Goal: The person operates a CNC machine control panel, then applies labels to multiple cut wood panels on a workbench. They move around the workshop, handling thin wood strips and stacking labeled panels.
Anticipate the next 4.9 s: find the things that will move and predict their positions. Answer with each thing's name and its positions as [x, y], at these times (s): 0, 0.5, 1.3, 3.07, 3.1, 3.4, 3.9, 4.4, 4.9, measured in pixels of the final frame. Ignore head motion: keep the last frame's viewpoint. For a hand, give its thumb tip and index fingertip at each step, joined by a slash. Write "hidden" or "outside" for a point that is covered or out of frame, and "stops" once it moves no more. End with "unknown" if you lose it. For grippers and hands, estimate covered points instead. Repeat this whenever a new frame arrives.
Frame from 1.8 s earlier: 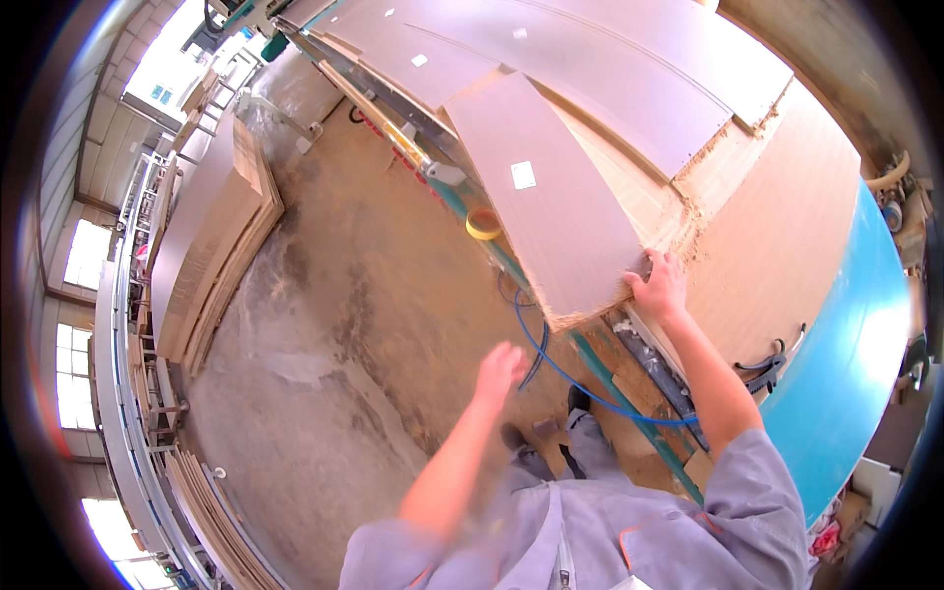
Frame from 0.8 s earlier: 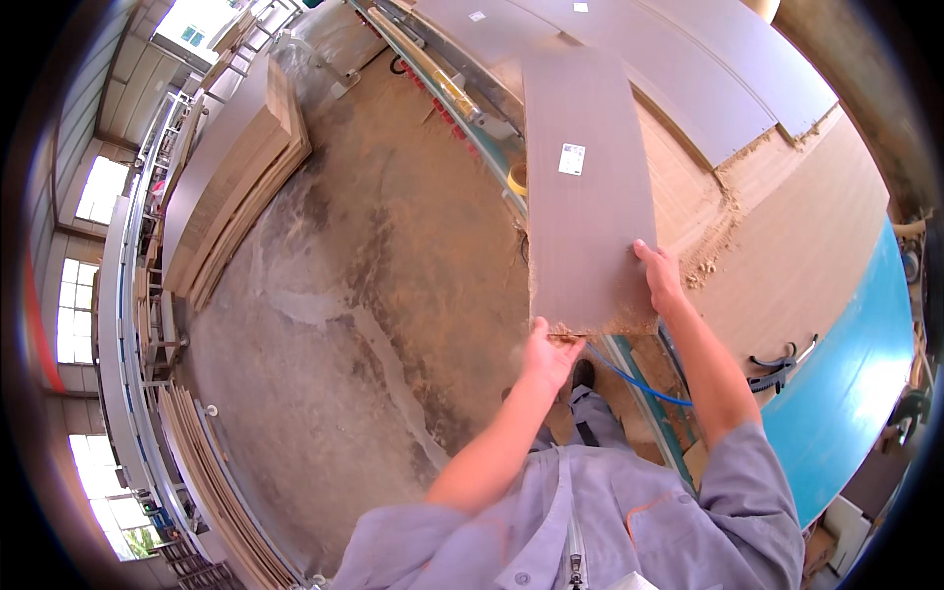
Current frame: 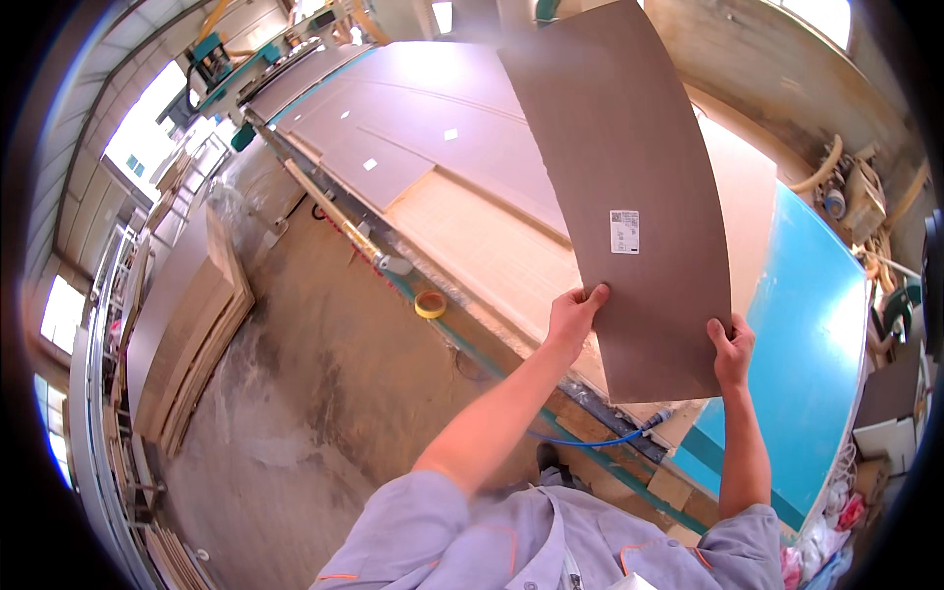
gray-brown laminated wood panel with white label: [642, 206] [683, 233] [706, 241] [693, 272] [691, 267] [697, 236] [738, 215] [753, 252] [562, 264]
left hand: [605, 285]/[606, 295] [623, 213]/[627, 214] [642, 225]/[635, 241] [620, 110]/[618, 123] [614, 116]/[613, 132] [628, 210]/[630, 234] [619, 336]/[611, 341] [567, 353]/[562, 337] [493, 279]/[516, 284]
right hand: [713, 320]/[713, 320] [739, 363]/[735, 364] [735, 388]/[730, 386] [717, 414]/[713, 407] [715, 412]/[712, 405] [715, 388]/[710, 377] [737, 348]/[728, 335] [721, 323]/[692, 313] [639, 368]/[604, 371]

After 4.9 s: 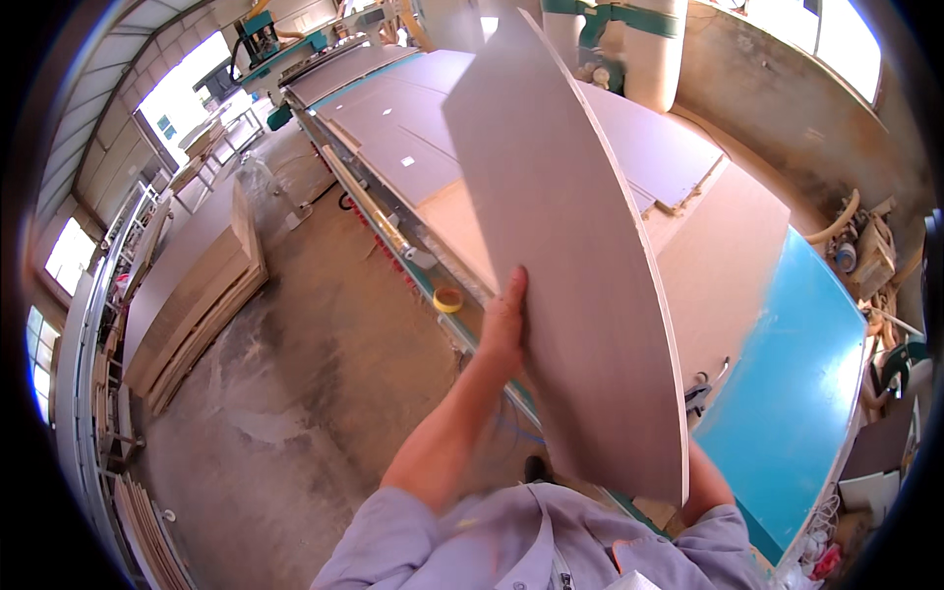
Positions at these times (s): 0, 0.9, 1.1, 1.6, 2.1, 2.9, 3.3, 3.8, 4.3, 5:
gray-brown laminated wood panel with white label: [578, 265] [411, 312] [397, 325] [392, 329] [393, 333] [404, 325] [404, 323] [406, 318] stops
left hand: [517, 270]/[534, 281] [383, 367]/[387, 375] [369, 381]/[374, 385] [366, 389]/[370, 389] [367, 388]/[374, 397] [381, 386]/[386, 390] [385, 387]/[386, 390] [387, 391]/[390, 388] stops
right hand: [638, 366]/[606, 369] [507, 308]/[501, 303] [497, 304]/[488, 315] [485, 314]/[482, 319] [503, 332]/[492, 324] [483, 233]/[478, 250] [464, 211]/[466, 222] [478, 189]/[463, 203] [483, 161]/[465, 174] [492, 252]/[475, 246]

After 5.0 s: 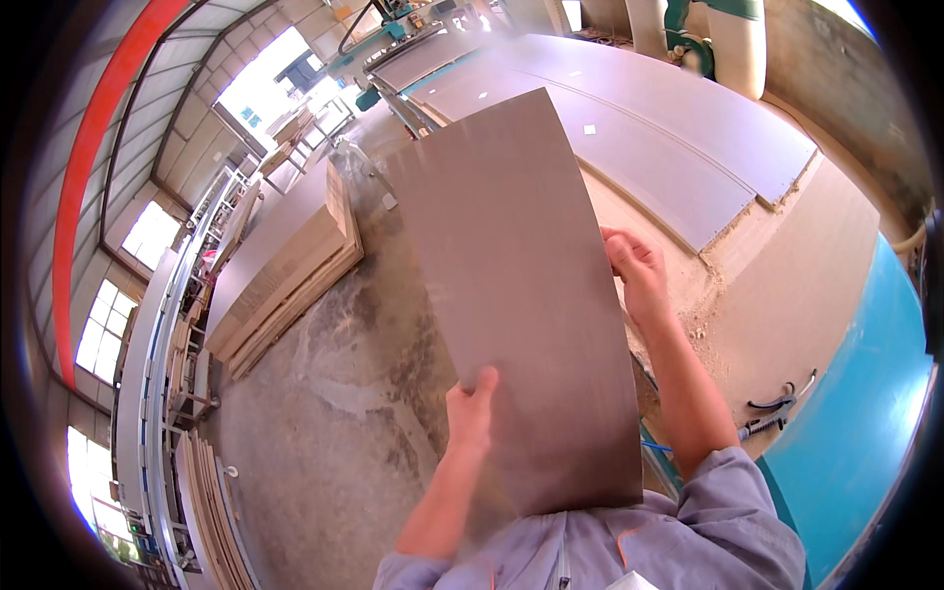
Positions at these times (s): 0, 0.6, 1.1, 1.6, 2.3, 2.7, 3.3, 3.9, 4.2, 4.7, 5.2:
gray-brown laminated wood panel with white label: [522, 302] [493, 335] [483, 343] [456, 368] [385, 410] [334, 414] [344, 311] [373, 209] [446, 167] [653, 229] [696, 278]
left hand: [491, 368]/[496, 372] [454, 373]/[464, 385] [441, 374]/[457, 381] [418, 391]/[435, 393] [355, 428]/[378, 425] [315, 437]/[338, 431] [353, 374]/[357, 378] [353, 246]/[368, 247] [435, 172]/[446, 171] [500, 202]/[497, 191] [534, 202]/[534, 190]
right hand: [608, 237]/[591, 230] [604, 418]/[611, 399] [613, 411]/[610, 411] [591, 444]/[592, 435] [536, 491]/[537, 478] [490, 476]/[489, 462] [372, 259]/[383, 272] [417, 253]/[416, 260] [457, 222]/[445, 231] [637, 270]/[633, 279] [683, 323]/[680, 332]

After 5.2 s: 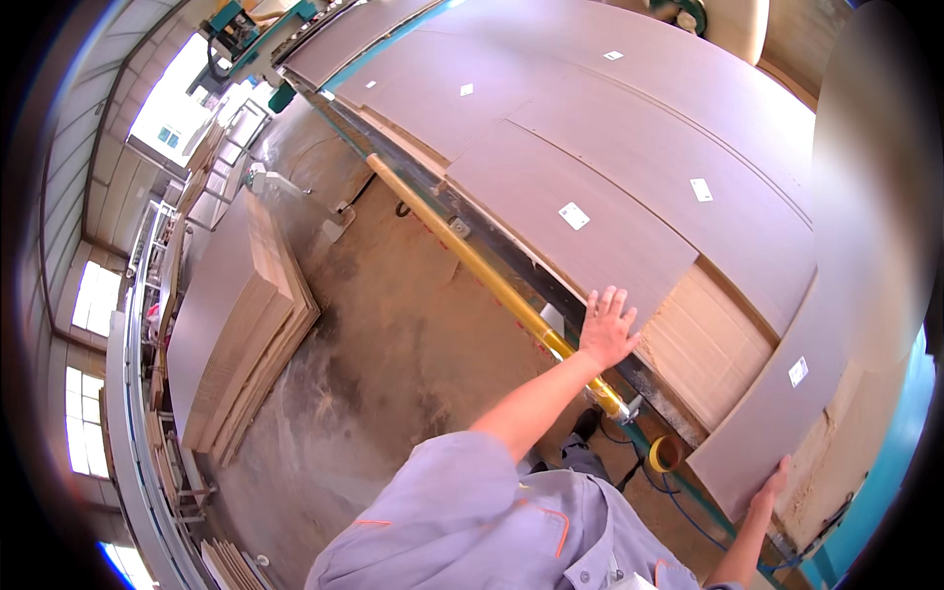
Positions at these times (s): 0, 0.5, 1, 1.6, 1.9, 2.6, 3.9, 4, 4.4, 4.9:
gray-brown laminated wood panel with white label: [572, 218] [541, 249] [544, 257] [558, 300] [543, 324] [461, 369] [296, 472] [286, 479] [266, 452] [274, 430]
left hand: [637, 334]/[631, 309] [567, 384]/[567, 365] [558, 362]/[567, 367] [471, 254]/[496, 259] [445, 233]/[465, 240] [413, 337]/[424, 321] [274, 518]/[281, 487] [272, 519]/[278, 490] [258, 480]/[269, 458] [258, 455]/[272, 433]
right hand: [786, 455]/[776, 452] [736, 438]/[741, 429] [603, 370]/[600, 363] [599, 434]/[613, 405] [608, 479]/[627, 443] [490, 464]/[491, 427] [487, 535]/[481, 509] [468, 526]/[460, 512] [394, 479]/[388, 470] [405, 478]/[404, 465]

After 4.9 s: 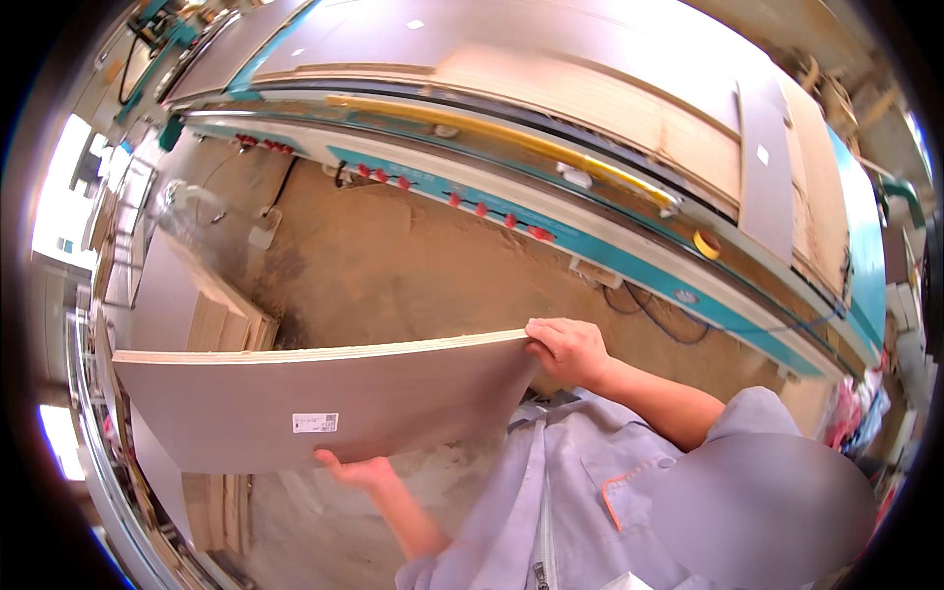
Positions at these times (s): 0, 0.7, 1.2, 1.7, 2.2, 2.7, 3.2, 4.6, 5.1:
gray-brown laminated wood panel with white label: [322, 406] [474, 330] [577, 301] [600, 376] [618, 374] [673, 391] [706, 403] [703, 332] [721, 336]
small gray and blue sanding block: hidden [677, 392] [677, 392] [677, 392] [676, 393] [766, 444] [798, 494] [869, 427] [879, 394]
left hand: [315, 455]/[314, 422] [391, 385]/[377, 341] [563, 319]/[553, 302] [600, 366]/[594, 367] [629, 380]/[611, 366] [690, 401]/[666, 373] [708, 431]/[700, 386] [668, 390]/[663, 356] [688, 394]/[680, 359]
right hand: [537, 349]/[532, 329] [611, 361]/[619, 323] [671, 440]/[671, 438] [657, 408]/[657, 416] [659, 397]/[657, 400] [724, 463]/[727, 442] [737, 510]/[748, 500] [848, 432]/[873, 373] [855, 410]/[873, 346]

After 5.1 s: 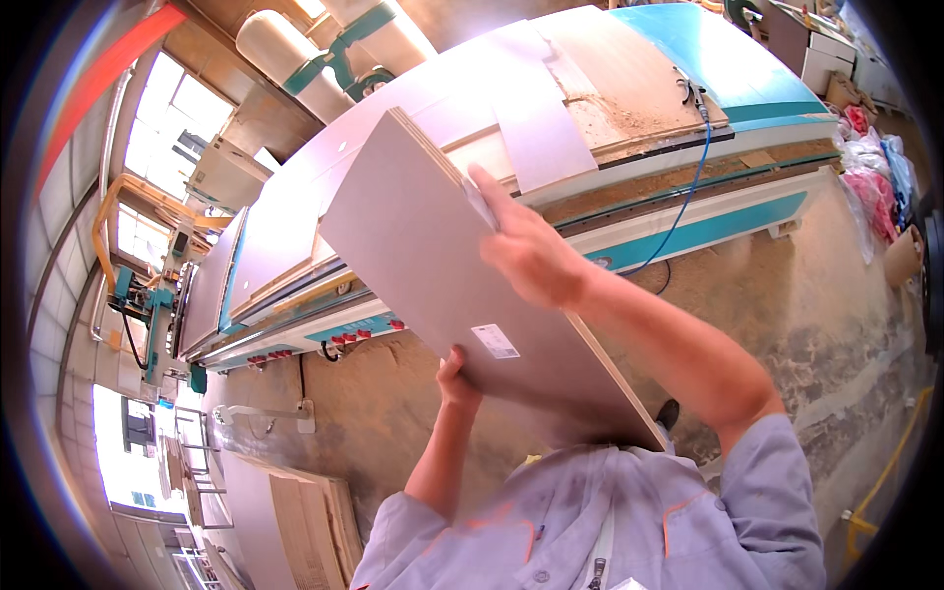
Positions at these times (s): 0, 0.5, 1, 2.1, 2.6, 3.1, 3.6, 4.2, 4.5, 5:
gray-brown laminated wood panel with white label: [469, 295] [458, 294] [442, 308] [415, 310] [396, 310] [529, 191] [538, 139] [537, 133] [535, 130] [575, 140]
small gray and blue sanding block: [481, 204] [543, 325] [421, 245] [634, 353] [681, 316] [637, 236] [608, 160] [614, 111] stops
left hand: [449, 351]/[461, 332] [445, 355]/[458, 334] [434, 363]/[449, 339] [361, 347]/[379, 316] [358, 322]/[374, 290] [480, 189]/[491, 196] [510, 153]/[516, 163] [525, 188]/[520, 190] [532, 185]/[531, 190] [553, 130]/[563, 137]
right hand: [496, 242]/[487, 176] [560, 355]/[546, 273] [444, 278]/[427, 198] [606, 374]/[627, 324] [675, 334]/[669, 298] [627, 252]/[626, 239] [599, 171]/[599, 167] [620, 150]/[635, 143] [580, 196]/[576, 203] [602, 185]/[601, 188]

